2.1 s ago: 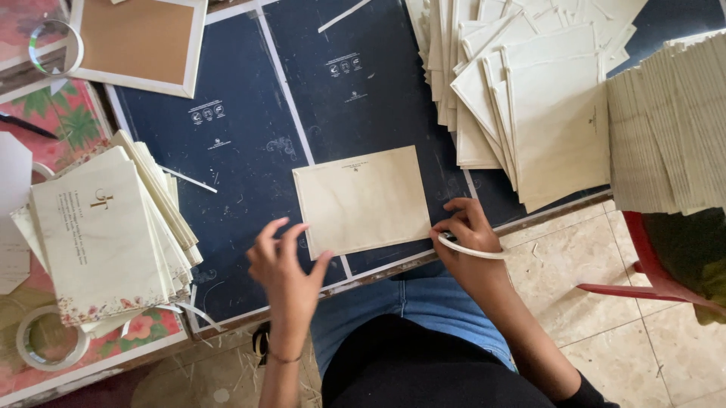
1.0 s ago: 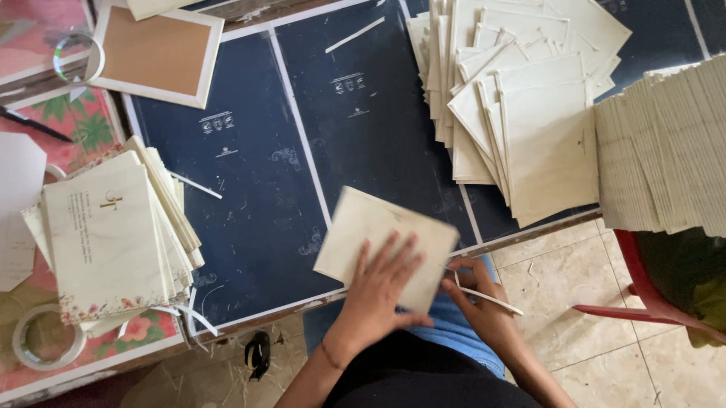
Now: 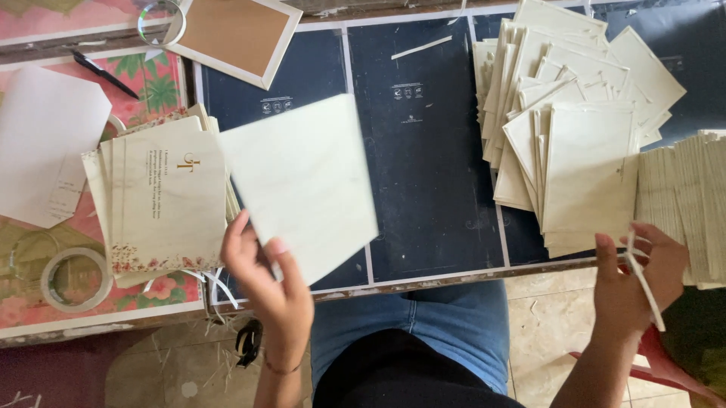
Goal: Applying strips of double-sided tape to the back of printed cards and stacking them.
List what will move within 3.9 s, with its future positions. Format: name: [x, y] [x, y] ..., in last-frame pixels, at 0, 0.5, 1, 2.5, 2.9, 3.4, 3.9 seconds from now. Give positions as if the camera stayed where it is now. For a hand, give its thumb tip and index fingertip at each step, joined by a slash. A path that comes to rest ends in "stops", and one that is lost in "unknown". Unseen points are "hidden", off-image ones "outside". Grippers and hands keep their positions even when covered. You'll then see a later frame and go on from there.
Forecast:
white double-sided tape roll: [644, 288] [468, 286] [439, 287] [442, 291] [454, 278] [466, 257] [524, 216]
cream printed card: [301, 190] [405, 206] [409, 203] [420, 201] stops
left hand: [272, 245]/[241, 218] [377, 239]/[374, 223] [388, 273]/[381, 261] [391, 248]/[385, 243] [398, 268]/[383, 245] stops
right hand: [599, 236]/[634, 227] [423, 269]/[424, 263] [395, 271]/[400, 268] [396, 277]/[401, 255] [412, 259]/[415, 257] [428, 248]/[428, 246] [482, 198]/[487, 199]

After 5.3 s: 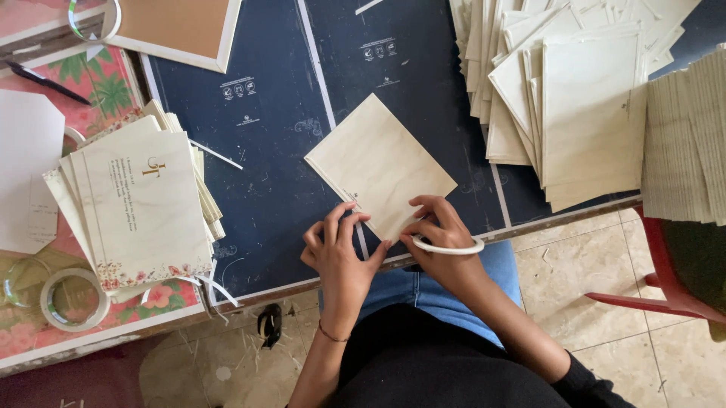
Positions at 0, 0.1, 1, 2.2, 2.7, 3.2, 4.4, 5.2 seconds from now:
white double-sided tape roll: [447, 245] [447, 239] [500, 189] [436, 260] [437, 250] [533, 210] [490, 250] [513, 271]
cream printed card: [380, 169] [381, 169] [381, 169] [410, 184] [412, 184] [410, 184] [363, 197] [375, 198]
left hand: [390, 246]/[367, 224] [390, 246]/[367, 224] [395, 244]/[367, 225] [377, 249]/[365, 228] [382, 249]/[365, 229] [380, 250]/[364, 228] [424, 232]/[409, 206] [431, 242]/[414, 189]
right hand: [403, 233]/[407, 232] [401, 233]/[408, 230] [456, 180]/[462, 178] [392, 244]/[395, 242] [391, 239]/[399, 234] [486, 198]/[492, 194] [447, 231]/[450, 229] [472, 251]/[475, 238]

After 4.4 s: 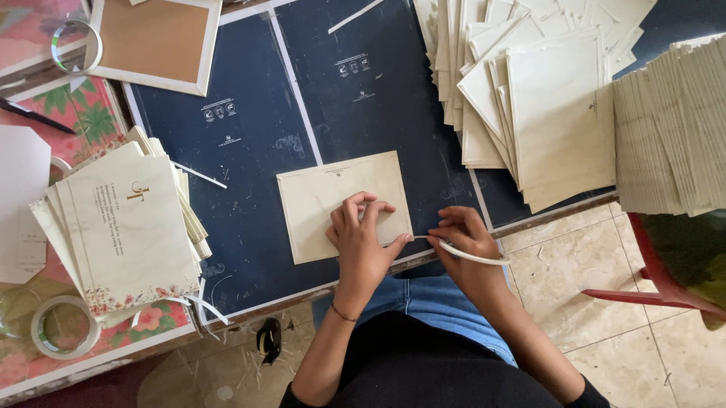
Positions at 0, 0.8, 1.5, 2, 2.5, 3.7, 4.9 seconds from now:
white double-sided tape roll: [472, 253] [495, 272] [615, 227] [575, 238] [438, 266] [427, 276] [408, 283]
cream printed card: [345, 207] [356, 208] [558, 107] [551, 117] stops
cream printed card: [133, 233] [133, 233] [128, 237] [332, 198] [372, 195] stops
left hand: [408, 238]/[392, 214] [415, 248]/[395, 197] [204, 231]/[139, 224] [307, 226]/[280, 204] [341, 238]/[340, 232] [357, 264]/[344, 252] [356, 249]/[348, 244]
right hand: [429, 236]/[432, 234] [455, 255]/[457, 241] [569, 180]/[619, 172] [534, 192]/[542, 196] [390, 260]/[393, 255] [380, 252]/[385, 245] [366, 268]/[369, 263]

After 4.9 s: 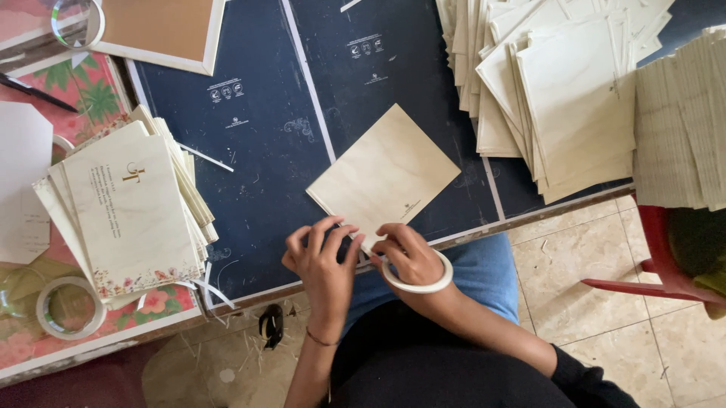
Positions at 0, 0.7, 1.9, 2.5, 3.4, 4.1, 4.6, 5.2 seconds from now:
white double-sided tape roll: [416, 271] [422, 244] [492, 211] [427, 265] [436, 241] [488, 201] [436, 260] [420, 262]
left hand: [363, 236]/[355, 231] [367, 252]/[350, 237] [346, 234]/[312, 217] [372, 228]/[366, 227] [388, 248]/[365, 230] [387, 252]/[364, 233] [388, 254]/[374, 239] [361, 237]/[346, 221]
right hand: [373, 255]/[376, 250] [377, 239]/[386, 237] [455, 201]/[462, 200] [383, 253]/[381, 243] [393, 237]/[399, 234] [449, 195]/[455, 191] [400, 259]/[404, 261] [374, 245]/[371, 235]

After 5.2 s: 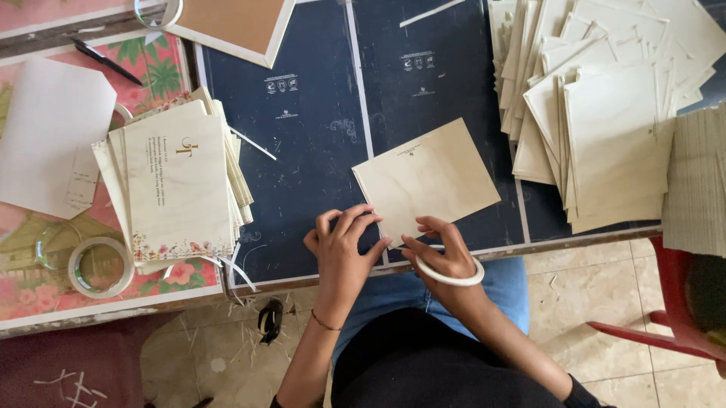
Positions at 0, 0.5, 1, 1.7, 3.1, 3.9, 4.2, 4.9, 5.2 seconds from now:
white double-sided tape roll: [449, 270] [444, 258] [534, 228] [509, 245] [525, 299] [702, 252] [673, 268] [451, 270] [447, 274]
cream printed card: [425, 184] [425, 183] [425, 183] [401, 184] [415, 224] [634, 132] [628, 181] stops
cream printed card: [179, 188] [179, 188] [179, 188] [179, 188] [179, 188] [239, 198] [330, 174] [415, 190] [414, 190]
left hand: [391, 239]/[380, 221] [396, 247]/[380, 222] [395, 249]/[379, 224] [350, 234]/[338, 215] [459, 299]/[460, 237] [229, 215]/[234, 212] [296, 217]/[249, 185] [388, 252]/[385, 245] [388, 254]/[386, 245]
right hand: [405, 248]/[404, 237] [401, 238]/[410, 238] [482, 206]/[490, 204] [468, 221]/[474, 222] [480, 271]/[486, 261] [664, 195]/[724, 185] [643, 206]/[673, 197] [402, 261]/[407, 256] [400, 257]/[407, 256]

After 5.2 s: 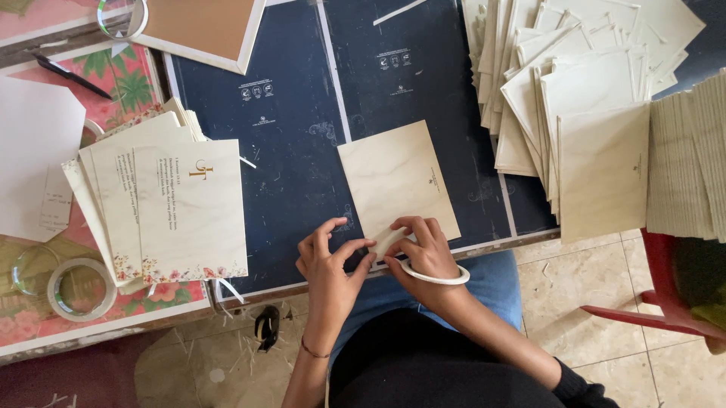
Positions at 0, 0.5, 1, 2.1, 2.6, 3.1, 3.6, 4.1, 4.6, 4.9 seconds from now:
white double-sided tape roll: [434, 272] [502, 251] [503, 249] [452, 273] [444, 249] [521, 214] [531, 202] [447, 265] [457, 262] [450, 248]
cream printed card: [398, 189] [396, 189] [399, 187] [415, 182] [416, 179] [419, 181] [417, 181] [404, 180] stops
left hand: [374, 256]/[371, 247] [377, 260]/[369, 247] [379, 258]/[370, 246] [389, 244]/[378, 230] [392, 251]/[379, 232] [393, 251]/[378, 233] [395, 248]/[378, 232] [403, 229]/[399, 222] [402, 244]/[392, 232] [406, 246]/[390, 232]
right hand: [387, 258]/[394, 256] [453, 231]/[464, 229] [459, 226]/[469, 229] [406, 250]/[405, 227] [400, 242]/[410, 239] [473, 200]/[481, 199] [488, 187]/[499, 191] [410, 246]/[416, 247] [414, 246]/[419, 241] [409, 237]/[418, 241]

